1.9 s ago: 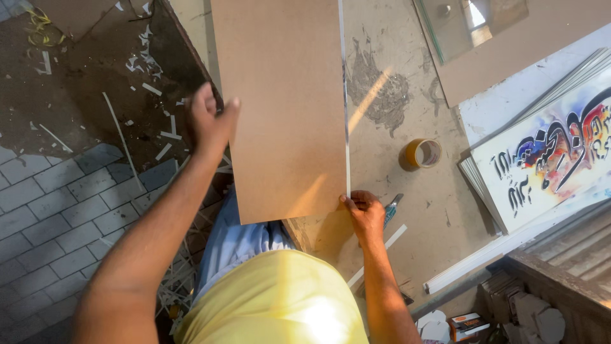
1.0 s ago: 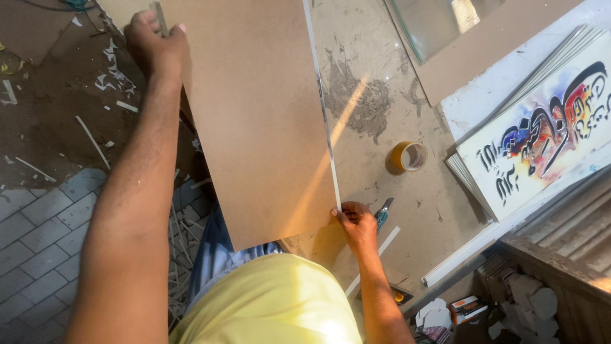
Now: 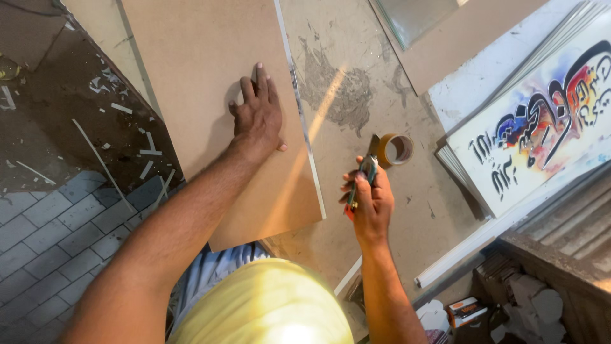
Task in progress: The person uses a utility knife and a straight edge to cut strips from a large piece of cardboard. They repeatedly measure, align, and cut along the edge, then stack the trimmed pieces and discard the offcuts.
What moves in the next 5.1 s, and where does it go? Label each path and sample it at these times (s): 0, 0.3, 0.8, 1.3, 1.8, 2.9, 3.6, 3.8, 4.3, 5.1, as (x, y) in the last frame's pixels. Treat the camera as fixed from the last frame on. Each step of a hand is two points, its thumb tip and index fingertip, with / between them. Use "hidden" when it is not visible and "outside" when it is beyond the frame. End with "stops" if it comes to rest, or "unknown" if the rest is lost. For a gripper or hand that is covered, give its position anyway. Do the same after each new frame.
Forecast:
teal and red utility knife: (364, 176) (307, 66) (282, 8) (291, 37) (317, 163) (346, 167) (290, 2) (286, 6) (323, 154) (364, 230)
left hand: (284, 152)/(266, 79) (282, 162)/(269, 91) (262, 140)/(269, 89) (257, 135)/(273, 92) (289, 167)/(273, 97) (289, 166)/(273, 94) (250, 128)/(279, 93) (250, 133)/(280, 98) (294, 164)/(280, 94) (291, 162)/(280, 91)
right hand: (362, 178)/(359, 163) (302, 73)/(309, 38) (281, 13)/outside (288, 42)/(289, 16) (314, 168)/(314, 141) (342, 173)/(347, 143) (290, 11)/outside (293, 16)/outside (321, 160)/(320, 133) (360, 238)/(357, 212)

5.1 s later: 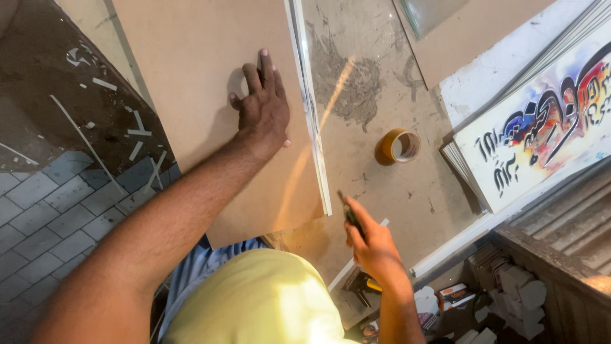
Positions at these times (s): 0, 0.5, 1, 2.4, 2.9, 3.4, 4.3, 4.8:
teal and red utility knife: (352, 220) outside outside (345, 180) outside (281, 8) (330, 255) (324, 116)
left hand: (280, 145)/(270, 68) (241, 122)/(271, 81) (236, 121)/(269, 85) (281, 151)/(269, 76) (232, 125)/(263, 86) (243, 136)/(266, 87) (281, 157)/(270, 79) (279, 162)/(272, 89)
right hand: (348, 228)/(347, 201) outside outside (340, 192)/(343, 160) (277, 5)/outside (281, 15)/outside (327, 259)/(328, 233) (319, 126)/(327, 95)

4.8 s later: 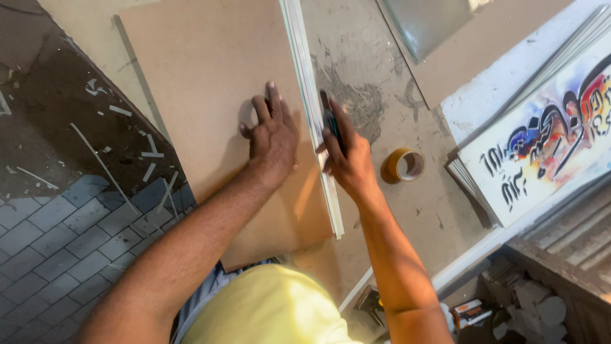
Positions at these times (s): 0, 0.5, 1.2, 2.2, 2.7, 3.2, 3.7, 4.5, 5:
teal and red utility knife: (330, 122) (288, 19) (309, 118) (348, 136) (299, 23) (300, 38) (346, 233) (363, 211) (328, 102)
left hand: (289, 168)/(278, 98) (249, 140)/(276, 99) (287, 166)/(277, 98) (295, 167)/(282, 96) (275, 150)/(288, 101) (286, 156)/(285, 98) (301, 161)/(291, 91) (301, 163)/(290, 88) (299, 159)/(285, 91)
right hand: (326, 133)/(332, 101) (293, 24)/outside (307, 123)/(303, 97) (339, 151)/(353, 112) (294, 24)/outside (298, 41)/(297, 18) (345, 238)/(343, 211) (360, 216)/(367, 195) (324, 113)/(331, 87)

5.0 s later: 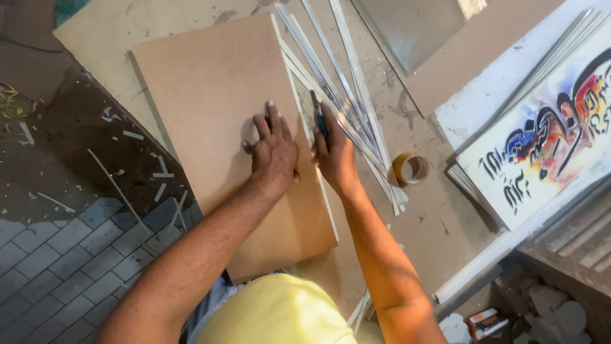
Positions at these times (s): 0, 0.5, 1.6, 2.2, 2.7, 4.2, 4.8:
brown rectangular hardboard sheet: (235, 147) (235, 147) (235, 147) (235, 147) (235, 147) (263, 149) (266, 172)
teal and red utility knife: (321, 122) (290, 46) (356, 158) (306, 70) (294, 48) (390, 154) (390, 154)
bunch of white paper strips: (346, 107) (346, 107) (349, 110) (383, 95) stops
left hand: (296, 178)/(279, 113) (276, 167)/(277, 114) (295, 184)/(278, 119) (293, 185)/(281, 125) (287, 174)/(284, 122) (263, 258)/(227, 231) (254, 282)/(229, 261)
right hand: (317, 132)/(323, 107) (285, 48)/(283, 21) (353, 164)/(357, 140) (300, 76)/(302, 47) (295, 52)/(289, 27) (339, 238)/(349, 220) (343, 255)/(346, 230)

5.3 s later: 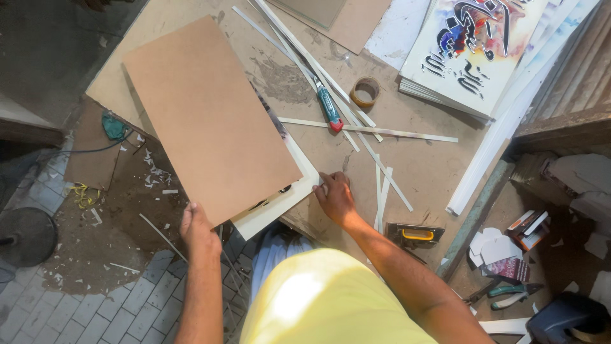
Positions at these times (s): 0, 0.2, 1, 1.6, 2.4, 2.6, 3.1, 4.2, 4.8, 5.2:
brown rectangular hardboard sheet: (210, 122) (216, 125) (214, 121) (184, 103) (189, 74) (194, 72) stops
teal and red utility knife: (327, 103) (327, 103) (327, 103) (327, 103) (327, 103) (327, 103) (335, 103) (311, 85) (274, 13) outside
stack of grey and red calligraphy prints: (282, 177) (288, 174) (289, 138) (416, 55) (461, 61) stops
bunch of white paper strips: (313, 69) (313, 69) (313, 69) (313, 69) (313, 69) (313, 69) (313, 69) (304, 122) (349, 193) hidden
left hand: (195, 202)/(199, 195) (207, 208)/(210, 201) (195, 206)/(198, 196) (197, 191)/(200, 182) (274, 105)/(272, 80) (323, 85)/(335, 51) (334, 94)/(345, 85) (302, 92)/(312, 76) (264, 31)/(270, 17) (262, 4)/outside
right hand: (315, 187)/(321, 175) (314, 184)/(322, 178) (317, 164)/(311, 169) (506, 144)/(502, 140) (434, 119)/(454, 119) (413, 120)/(431, 110) (355, 164)/(364, 156) (340, 195)/(345, 208) (305, 248)/(322, 251) (280, 253)/(284, 257)

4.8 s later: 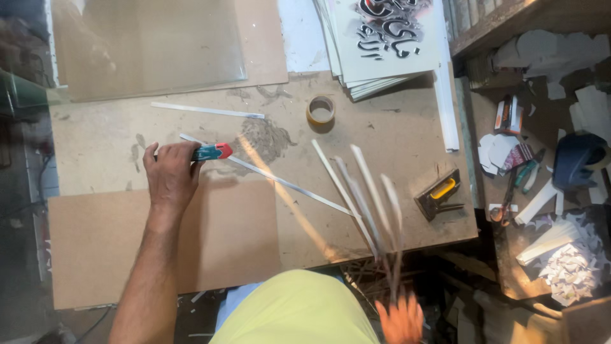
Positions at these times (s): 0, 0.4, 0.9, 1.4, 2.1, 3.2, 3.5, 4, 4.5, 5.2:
teal and red utility knife: (202, 153) (168, 124) (146, 120) stops
few thin white paper strips: (272, 178) (272, 178) (298, 169) (326, 208) (448, 333) outside outside hidden hidden hidden
stack of multicoloured calligraphy prints: outside outside outside outside outside outside outside (494, 168) (289, 156) (281, 175)
left hand: (201, 160)/(196, 146) (175, 127)/(174, 109) (237, 108)/(237, 112) (254, 123)/(258, 121) (412, 298)/(428, 289) unknown
right hand: (376, 296)/(392, 287) (359, 318)/(365, 318) (340, 192)/(350, 186) (363, 262)/(369, 265) (450, 339)/(449, 334) outside outside outside (409, 232)/(413, 217) (349, 218)/(357, 211)

